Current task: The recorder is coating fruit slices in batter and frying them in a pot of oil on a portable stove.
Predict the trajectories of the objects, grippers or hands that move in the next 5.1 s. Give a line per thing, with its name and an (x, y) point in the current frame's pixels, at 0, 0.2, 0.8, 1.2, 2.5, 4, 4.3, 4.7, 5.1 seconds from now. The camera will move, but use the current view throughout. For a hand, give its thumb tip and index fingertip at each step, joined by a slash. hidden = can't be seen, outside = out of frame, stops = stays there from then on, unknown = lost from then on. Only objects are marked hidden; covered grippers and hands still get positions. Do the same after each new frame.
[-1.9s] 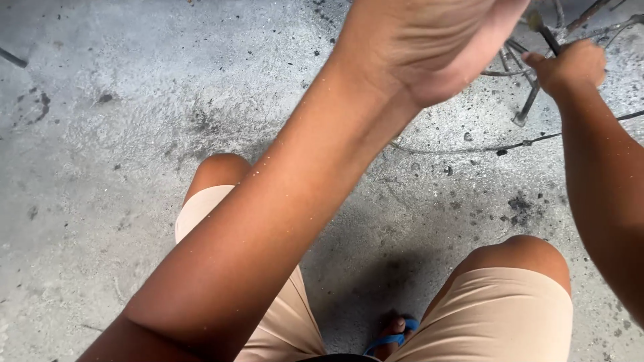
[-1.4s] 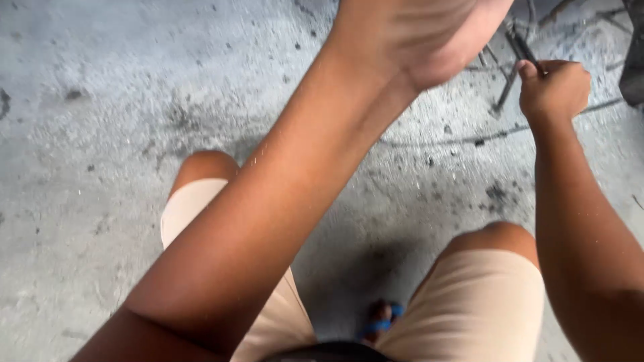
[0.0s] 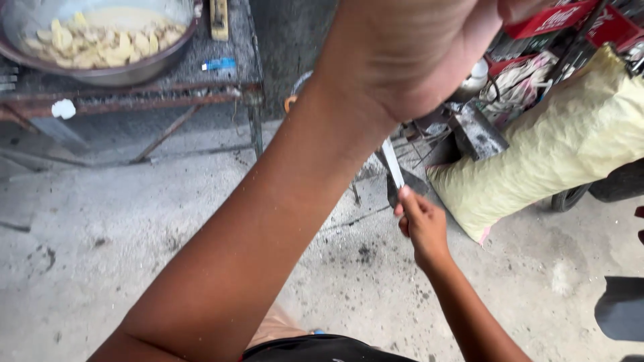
metal tongs: (393, 166) (367, 175) (360, 195) (366, 182) (392, 167) (324, 116) (323, 125) (321, 131) (316, 131)
right hand: (406, 190)/(396, 205) (378, 198)/(376, 197) (364, 203)/(365, 213) (370, 189)/(370, 200) (390, 190)/(383, 198) (315, 140)/(328, 140) stops

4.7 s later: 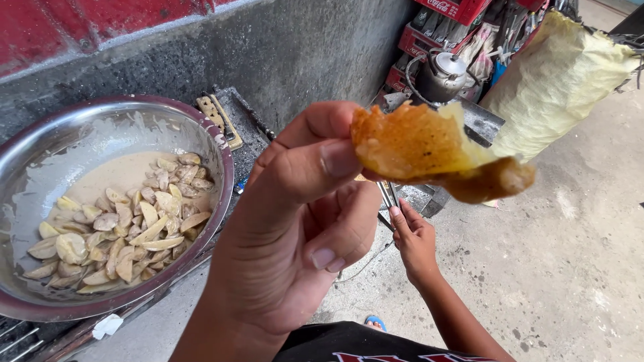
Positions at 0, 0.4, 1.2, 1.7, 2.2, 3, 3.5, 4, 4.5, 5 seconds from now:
metal tongs: (388, 193) (384, 195) (369, 185) (356, 181) (347, 180) (268, 181) (241, 184) (239, 186) (351, 188) (375, 176)
bitten golden fritter: (435, 151) (379, 149) (316, 141) hidden hidden hidden hidden hidden hidden hidden
left hand: (333, 150)/(350, 147) (284, 155)/(305, 139) (277, 144)/(292, 137) outside/(234, 55) outside/(255, 34) (105, 222)/(70, 212) (109, 237)/(66, 237) (90, 242)/(55, 244) (128, 230)/(88, 227) (240, 174)/(219, 153)
right hand: (393, 212)/(396, 198) (391, 212)/(393, 199) (381, 213)/(384, 200) (370, 213)/(371, 203) (363, 212)/(364, 201) (297, 194)/(281, 209) (225, 213)/(236, 174) (251, 211)/(266, 185) (355, 208)/(362, 204) (382, 189)/(392, 183)

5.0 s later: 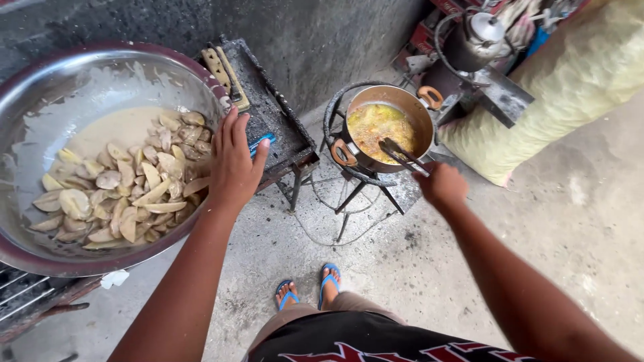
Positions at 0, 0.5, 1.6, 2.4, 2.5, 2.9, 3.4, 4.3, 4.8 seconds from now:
metal tongs: (406, 159) (388, 147) (402, 150) (398, 149) (400, 149) (404, 149) (402, 146) (437, 128) (439, 140)
left hand: (265, 141)/(244, 114) (264, 133)/(233, 115) (264, 132)/(232, 116) stops
right hand: (411, 175)/(423, 169) (398, 153)/(406, 145) (410, 160)/(426, 154) (404, 158)/(421, 154) (404, 156)/(419, 154) (417, 157)/(428, 152) (415, 149)/(425, 150) (456, 141)/(457, 145) (452, 154)/(457, 154)

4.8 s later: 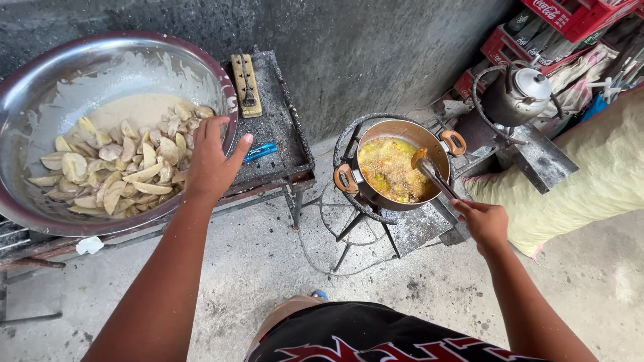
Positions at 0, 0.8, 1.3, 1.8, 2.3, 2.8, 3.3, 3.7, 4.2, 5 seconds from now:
metal tongs: (442, 185) (445, 182) (374, 119) outside (1, 93) (398, 116) (446, 191) (440, 192) (457, 179) (413, 198)
small golden fritter: (419, 158) (426, 154) (340, 66) outside outside outside hidden hidden hidden hidden
left hand: (250, 137)/(227, 119) (252, 139)/(233, 124) (219, 155)/(220, 153) (208, 242)/(182, 190) (203, 244)/(185, 195) (238, 165)/(223, 143) (235, 142)/(208, 126) (236, 142)/(205, 131) (239, 142)/(212, 130) (234, 148)/(209, 133)
right hand: (452, 202)/(459, 204) (454, 204)/(464, 205) (388, 135)/(391, 148) outside (47, 112)/(70, 117) (403, 137)/(414, 142) (447, 194)/(464, 186) (448, 193)/(452, 182) (475, 183)/(490, 185) (419, 205)/(434, 201)

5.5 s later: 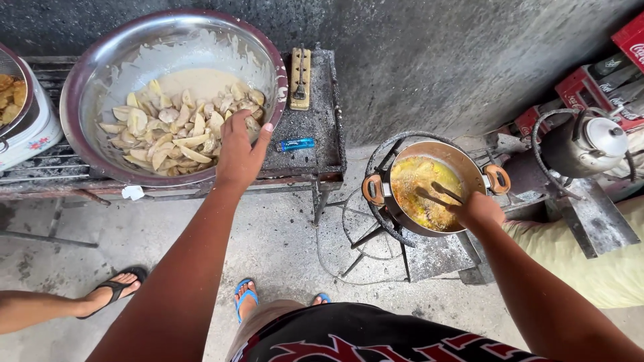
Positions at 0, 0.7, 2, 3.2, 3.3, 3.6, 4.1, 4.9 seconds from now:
metal tongs: (445, 198) (459, 189) (457, 206) (463, 205) (464, 198) (461, 204) (472, 208) (444, 195)
right hand: (445, 210)/(469, 215) (463, 197)/(488, 206) (462, 210)/(487, 219) (468, 213)/(488, 216) (470, 209)/(488, 222) (469, 212)/(492, 228) (473, 210)/(500, 211) (447, 206)/(470, 208)

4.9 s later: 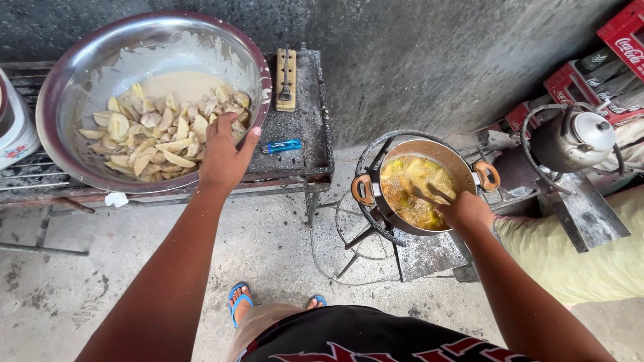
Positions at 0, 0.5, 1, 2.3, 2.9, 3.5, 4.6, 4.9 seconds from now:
metal tongs: (435, 198) (417, 205) (448, 200) (460, 229) (402, 143) (209, 131) (232, 91) (199, 88)
pile of battered fruit slices: (159, 131) (159, 131) (159, 131) (159, 131) (159, 131) (159, 131) (168, 119) (187, 119)
left hand: (258, 129)/(235, 115) (257, 128)/(234, 114) (257, 129)/(233, 114) (259, 129)/(237, 115) (188, 110)/(197, 107) (31, 102)/(44, 88) (68, 114)/(55, 95) (61, 111)/(48, 91)
right hand: (437, 209)/(460, 211) (428, 211)/(448, 224) (450, 213)/(469, 215) (456, 248)/(475, 242) (425, 151)/(393, 173) (223, 157)/(223, 91) (236, 99)/(283, 106) (201, 93)/(245, 90)

